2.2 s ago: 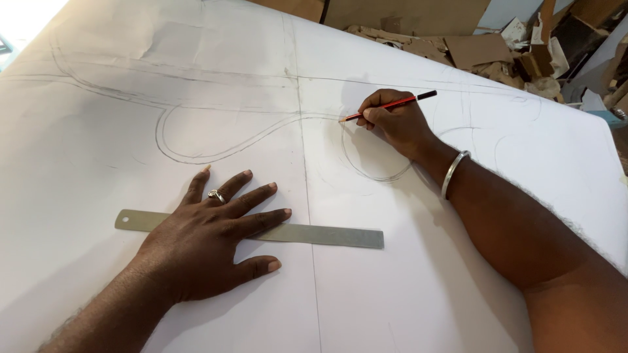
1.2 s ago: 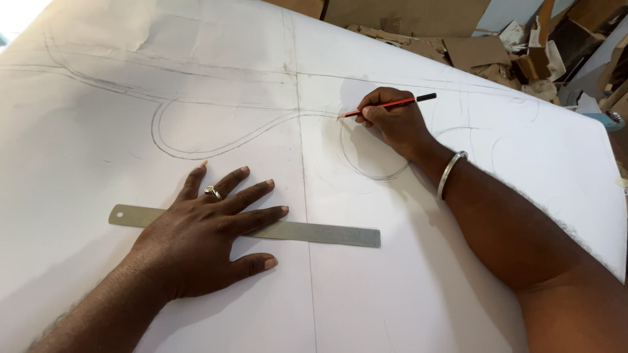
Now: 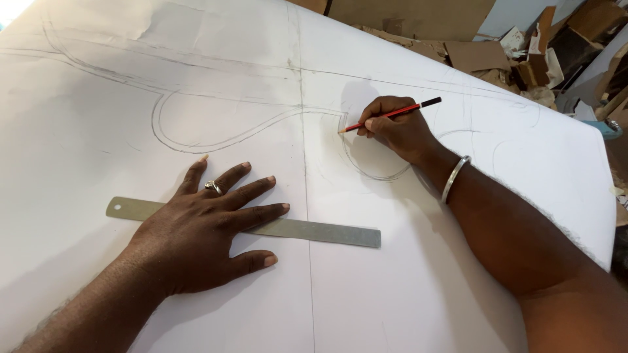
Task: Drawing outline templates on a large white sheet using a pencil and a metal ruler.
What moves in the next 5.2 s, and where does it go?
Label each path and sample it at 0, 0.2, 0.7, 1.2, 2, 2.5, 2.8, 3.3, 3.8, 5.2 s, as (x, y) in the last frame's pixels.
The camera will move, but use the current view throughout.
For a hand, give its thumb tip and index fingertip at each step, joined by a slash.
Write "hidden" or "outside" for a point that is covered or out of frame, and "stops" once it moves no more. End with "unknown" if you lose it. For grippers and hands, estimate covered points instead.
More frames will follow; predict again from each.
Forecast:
red and black pencil: (391, 115) (391, 114) (388, 121) (389, 125) (389, 129) (390, 131) (390, 133) (391, 135) (391, 136) (401, 129)
left hand: (275, 265)/(288, 208) (270, 265)/(287, 208) (268, 269)/(285, 210) (265, 269)/(283, 211) (265, 270)/(284, 209) (260, 269)/(277, 208) (258, 268)/(271, 208) (254, 264)/(268, 207) (252, 262)/(265, 205) (249, 258)/(264, 196)
right hand: (370, 122)/(364, 122) (370, 123)/(364, 123) (369, 129)/(363, 130) (370, 135)/(362, 135) (372, 140)/(364, 140) (372, 144)/(364, 144) (373, 147)/(365, 146) (374, 150)/(368, 149) (378, 151)/(369, 152) (389, 149)/(381, 153)

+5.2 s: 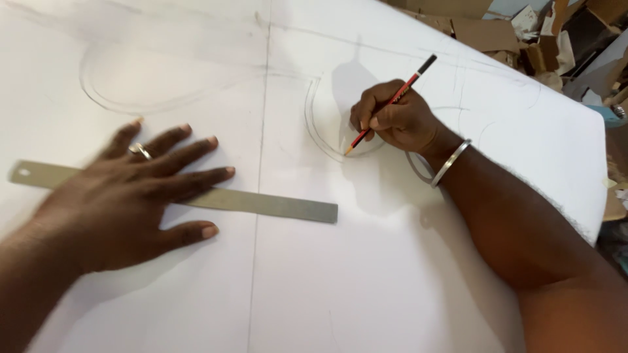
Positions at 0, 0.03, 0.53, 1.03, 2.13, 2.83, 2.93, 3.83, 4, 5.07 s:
red and black pencil: (391, 105) (393, 105) (462, 182) hidden outside hidden hidden outside outside hidden
left hand: (210, 236)/(227, 170) (212, 235)/(228, 170) (212, 227)/(231, 164) (199, 215)/(218, 157) (210, 201)/(223, 148) (188, 233)/(219, 180) (182, 238)/(219, 197) (190, 223)/(211, 216) (185, 221)/(208, 214) (227, 202)/(244, 157)
right hand: (376, 127)/(368, 131) (377, 126)/(368, 129) (432, 185)/(419, 182) unknown

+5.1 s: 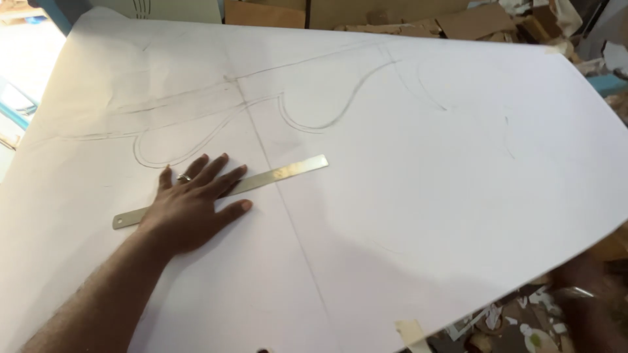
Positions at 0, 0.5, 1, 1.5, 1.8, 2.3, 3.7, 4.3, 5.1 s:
red and black pencil: hidden (475, 81) (306, 101) (303, 114) (295, 117) (297, 118) (270, 113) (251, 106) (252, 106)
small worn eraser: hidden (449, 86) (307, 111) (308, 117) hidden hidden (282, 113) (265, 107) (266, 107)
right hand: (580, 205)/(572, 192) (447, 105)/(446, 88) (310, 113)/(302, 107) (309, 116)/(301, 111) (303, 117)/(295, 114) (304, 117)/(295, 115) (281, 111)/(278, 109) (264, 105)/(265, 104) (265, 104)/(271, 102)

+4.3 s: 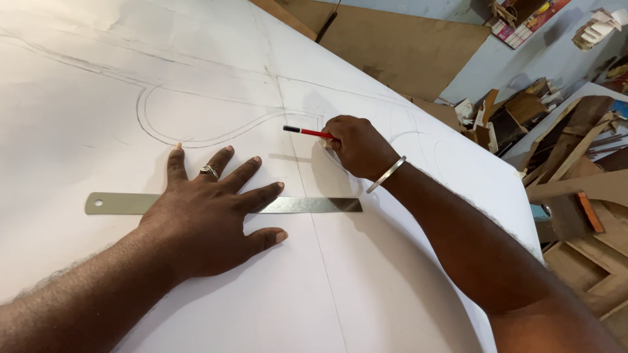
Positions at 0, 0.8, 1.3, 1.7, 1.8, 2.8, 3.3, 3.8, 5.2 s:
red and black pencil: (314, 133) (314, 134) (315, 137) (317, 129) (314, 124) (313, 105) (316, 113) (321, 98) (293, 82)
small worn eraser: (326, 143) (327, 144) (327, 146) (328, 139) (326, 136) (324, 120) (325, 127) (325, 119) (294, 110)
right hand: (327, 141)/(328, 140) (327, 140)/(334, 142) (327, 144)/(334, 144) (327, 139)/(334, 137) (324, 134)/(332, 132) (324, 119)/(328, 117) (326, 126)/(329, 124) (323, 112)/(329, 115) (291, 103)/(295, 103)

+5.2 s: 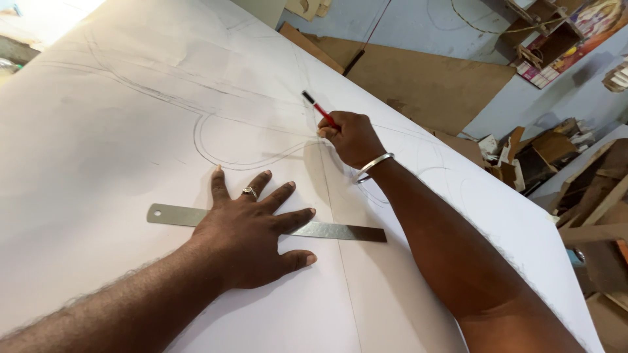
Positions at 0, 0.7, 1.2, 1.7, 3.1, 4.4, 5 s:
red and black pencil: (323, 112) (261, 141) (227, 143) (213, 145) (387, 207) (381, 183) (407, 171)
small worn eraser: (322, 137) (260, 161) (236, 161) (229, 162) (355, 283) stops
left hand: (312, 259)/(306, 211) (312, 259)/(307, 210) (311, 259)/(306, 213) (309, 259)/(305, 211) (307, 245)/(303, 206) (305, 247)/(324, 197) (301, 246)/(322, 198)
right hand: (320, 131)/(323, 131) (259, 157)/(264, 153) (236, 154)/(238, 152) (231, 153)/(233, 150) (388, 225)/(378, 219) (389, 168)/(396, 151) (396, 170)/(391, 169)

